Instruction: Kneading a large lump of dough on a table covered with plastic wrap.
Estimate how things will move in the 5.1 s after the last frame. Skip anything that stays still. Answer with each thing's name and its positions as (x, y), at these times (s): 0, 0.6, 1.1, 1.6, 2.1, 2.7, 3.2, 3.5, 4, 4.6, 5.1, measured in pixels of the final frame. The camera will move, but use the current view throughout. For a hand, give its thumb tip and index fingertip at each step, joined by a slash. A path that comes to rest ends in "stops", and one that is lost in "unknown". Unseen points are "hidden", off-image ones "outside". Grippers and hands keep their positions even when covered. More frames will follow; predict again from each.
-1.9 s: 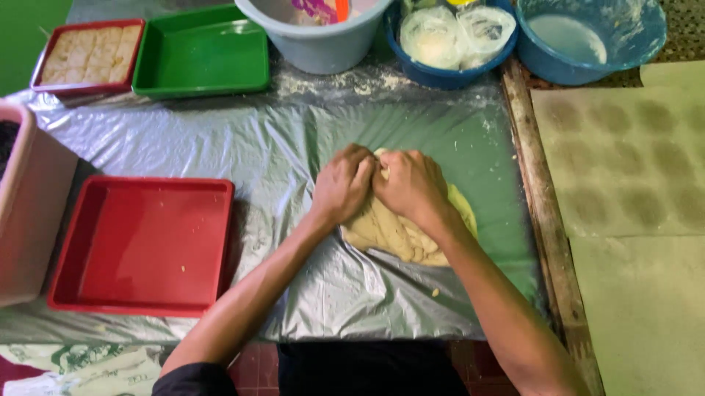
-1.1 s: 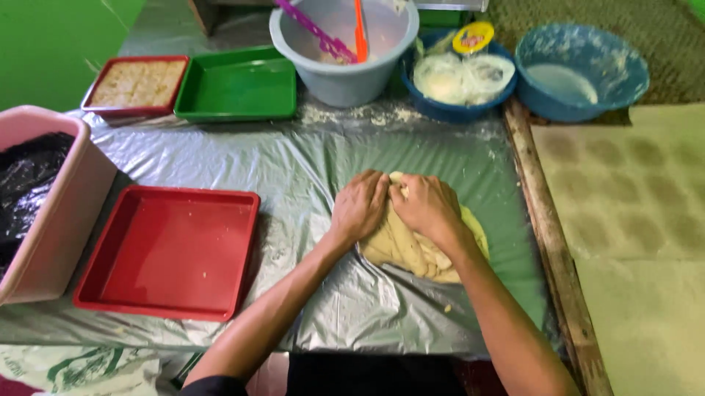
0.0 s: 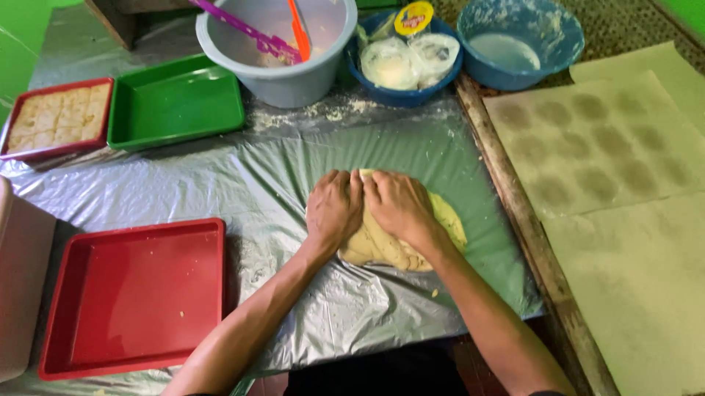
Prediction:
large lump of dough: (397, 225) (393, 229) (383, 231) (385, 231) (385, 226) (389, 226) (391, 228) (393, 229) (381, 200) (381, 206) (393, 207)
left hand: (358, 173)/(351, 192) (361, 182)/(353, 190) (364, 208)/(343, 186) (340, 172)/(325, 203) (318, 184)/(300, 188) (344, 166)/(329, 196) (385, 178)/(345, 172) (392, 179)/(357, 175) (366, 150)/(360, 165) (353, 171)/(338, 189) (337, 185)/(335, 182)
right hand: (368, 182)/(377, 195) (386, 192)/(392, 177) (397, 225)/(416, 202) (385, 212)/(408, 206) (385, 199)/(407, 203) (375, 227)/(398, 199) (364, 222)/(389, 193) (363, 220)/(393, 190) (359, 204)/(391, 179) (363, 171)/(382, 167) (335, 173)/(364, 179)

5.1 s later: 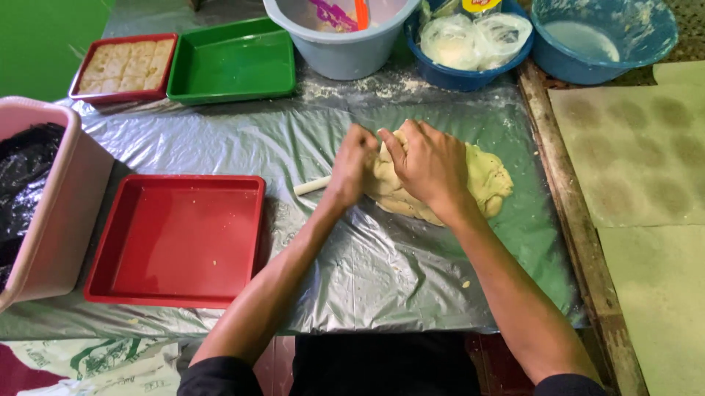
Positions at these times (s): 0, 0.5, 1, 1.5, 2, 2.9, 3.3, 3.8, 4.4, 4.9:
left hand: (380, 149)/(378, 148) (420, 101)/(416, 150) (423, 160)/(403, 182) (425, 144)/(402, 169) (413, 135)/(400, 162) (392, 136)/(376, 158) (383, 140)/(379, 159) (385, 115)/(377, 157) (399, 104)/(389, 148) (359, 112)/(362, 143)
right hand: (381, 135)/(408, 147) (405, 146)/(415, 163) (421, 139)/(430, 159) (434, 129)/(430, 130) (434, 129)/(439, 158) (399, 126)/(412, 161) (403, 120)/(420, 159) (410, 113)/(421, 155) (421, 107)/(414, 131) (413, 112)/(420, 152)

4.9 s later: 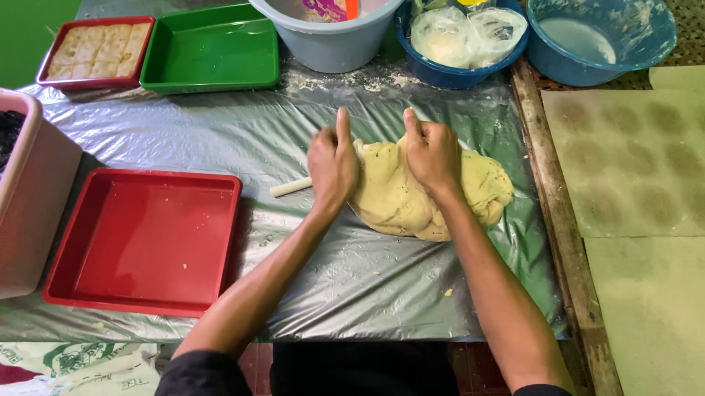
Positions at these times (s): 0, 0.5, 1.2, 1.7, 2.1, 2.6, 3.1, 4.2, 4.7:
large lump of dough: (427, 189) (434, 183) (424, 185) (430, 185) (426, 186) (434, 170) (439, 180) (397, 180) (394, 186)
left hand: (350, 116)/(354, 147) (413, 133)/(388, 156) (391, 131)/(382, 158) (393, 133)/(378, 163) (379, 130)/(371, 159) (344, 104)/(374, 126) (379, 116)/(379, 136) (415, 142)/(357, 111) (397, 151)/(376, 135)
right hand: (409, 114)/(416, 157) (416, 100)/(408, 146) (474, 120)/(477, 128) (469, 152)/(492, 172) (450, 168)/(486, 149) (490, 138)/(485, 118) (490, 129)/(476, 125) (452, 110)/(429, 109) (409, 155)/(416, 117)

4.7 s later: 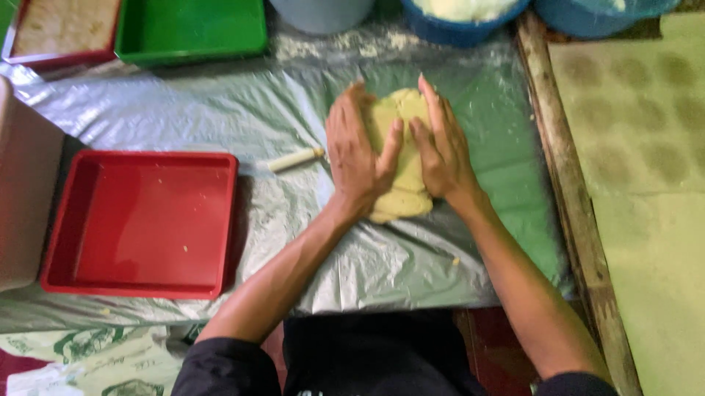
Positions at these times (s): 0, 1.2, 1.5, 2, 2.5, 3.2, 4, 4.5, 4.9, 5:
large lump of dough: (397, 156) (388, 159) (391, 154) (389, 157) (392, 158) (398, 164) (396, 160) (403, 151) (405, 141) (406, 143)
left hand: (399, 117)/(375, 100) (456, 202)/(430, 204) (462, 213)/(434, 209) (459, 220)/(442, 199) (409, 193)/(396, 181) (378, 74)/(374, 72) (425, 100)/(387, 124) (427, 95)/(394, 115) (424, 102)/(393, 113) (422, 104)/(393, 120)
right hand: (412, 121)/(418, 80) (351, 102)/(391, 121) (364, 90)/(396, 120) (372, 116)/(375, 92) (351, 141)/(377, 116) (370, 111)/(399, 131) outside (573, 25)/outside (533, 6)/(565, 9) (605, 28)/outside

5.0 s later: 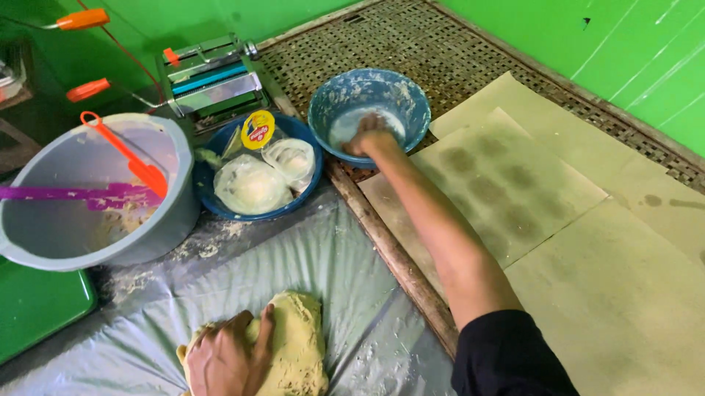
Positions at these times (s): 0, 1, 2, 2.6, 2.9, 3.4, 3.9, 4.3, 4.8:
large lump of dough: (270, 354) (272, 366) outside (274, 389) (274, 389) (278, 385) (276, 390) (282, 384) outside
left hand: (268, 310)/(251, 330) (274, 312)/(256, 329) (220, 313)/(242, 307) (200, 332)/(211, 321) (195, 342)/(211, 328) (229, 326)/(231, 311) (212, 329)/(231, 324) (191, 354)/(205, 323) (207, 348)/(220, 324)
right hand: (402, 143)/(366, 113) (351, 127)/(357, 134) outside outside/(222, 360) (233, 370)/(229, 332) (250, 362)/(288, 382) (253, 350)/(253, 319) (243, 355)/(268, 321) (237, 358)/(270, 349)

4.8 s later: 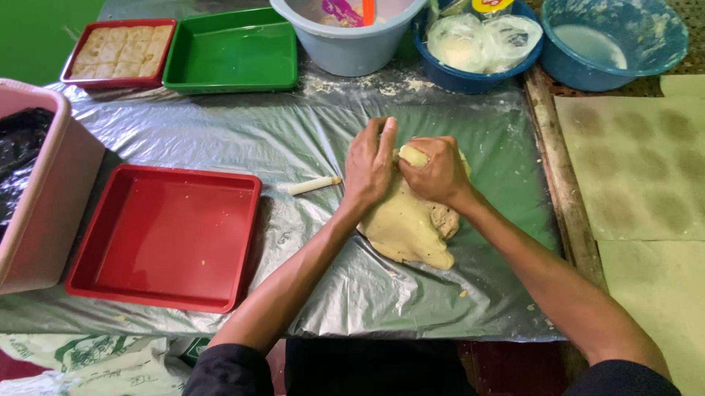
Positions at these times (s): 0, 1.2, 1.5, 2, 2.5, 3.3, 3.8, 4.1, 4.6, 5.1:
left hand: (392, 126)/(394, 126) (413, 163)/(406, 109) (444, 140)/(428, 120) (424, 171)/(433, 153) (426, 173)/(425, 169) (395, 138)/(402, 134) (409, 124)/(408, 150) (434, 115)/(436, 130) (487, 212)/(444, 188) (461, 183)/(456, 168)
right hand: (393, 158)/(417, 168) (414, 166)/(426, 151) (421, 163)/(432, 164) (454, 167)/(442, 139) (451, 157)/(446, 139) (409, 155)/(427, 155) (423, 140)/(438, 161) (430, 174)/(428, 174) (502, 168)/(488, 173) (486, 140)/(460, 160)

